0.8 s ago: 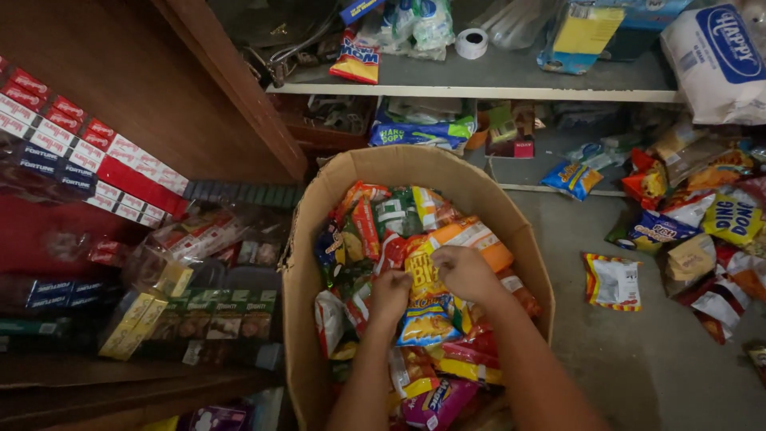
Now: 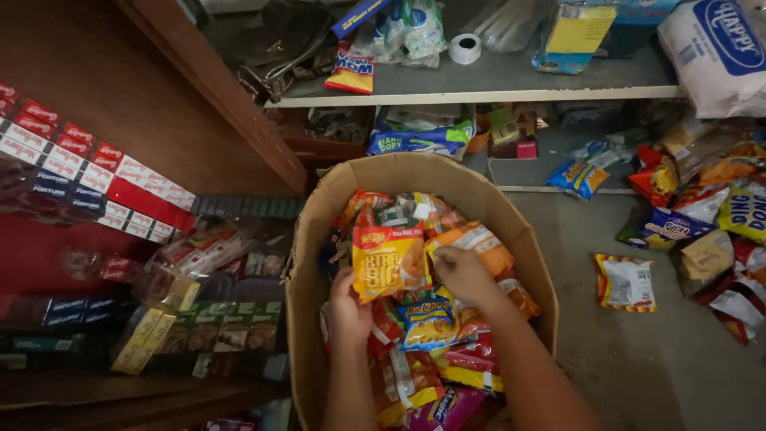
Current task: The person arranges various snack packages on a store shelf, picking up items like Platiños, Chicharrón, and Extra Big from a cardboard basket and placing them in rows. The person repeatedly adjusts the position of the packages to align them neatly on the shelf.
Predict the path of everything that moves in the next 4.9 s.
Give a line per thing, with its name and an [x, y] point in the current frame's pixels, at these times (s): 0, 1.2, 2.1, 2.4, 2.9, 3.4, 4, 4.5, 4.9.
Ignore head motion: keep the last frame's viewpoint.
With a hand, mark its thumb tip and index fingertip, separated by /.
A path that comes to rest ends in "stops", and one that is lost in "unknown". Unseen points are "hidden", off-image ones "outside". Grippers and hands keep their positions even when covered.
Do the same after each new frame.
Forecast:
yellow and red Xtra Big noodle pack: [390, 263] [408, 252] outside hidden hidden hidden hidden hidden hidden
left hand: [351, 274]/[354, 270] [405, 267]/[399, 250] outside unknown
right hand: [438, 262]/[435, 255] [416, 253]/[423, 228] outside unknown

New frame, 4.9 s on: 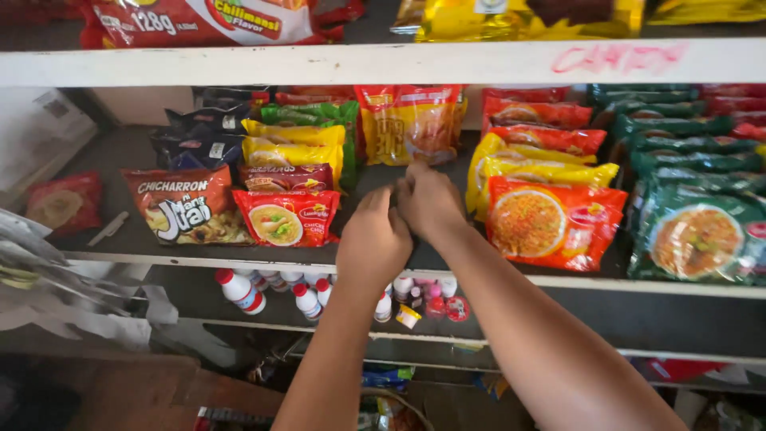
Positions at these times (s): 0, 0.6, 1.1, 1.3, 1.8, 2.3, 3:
orange Lucky Me pancit canton pack: [553, 224] [552, 219] [553, 232] [551, 228] [575, 237] [618, 245] [588, 255]
left hand: [392, 209]/[391, 197] [524, 290]/[503, 235] [529, 274]/[502, 227] [544, 274]/[506, 228] [580, 283]/[538, 235] [633, 299]/[587, 249] [592, 310]/[557, 257]
right hand: [403, 179]/[411, 181] [556, 264]/[584, 214] [559, 295]/[627, 221] [557, 284]/[634, 214] [603, 301]/[677, 222] [700, 332]/[749, 237] [653, 334]/[700, 249]

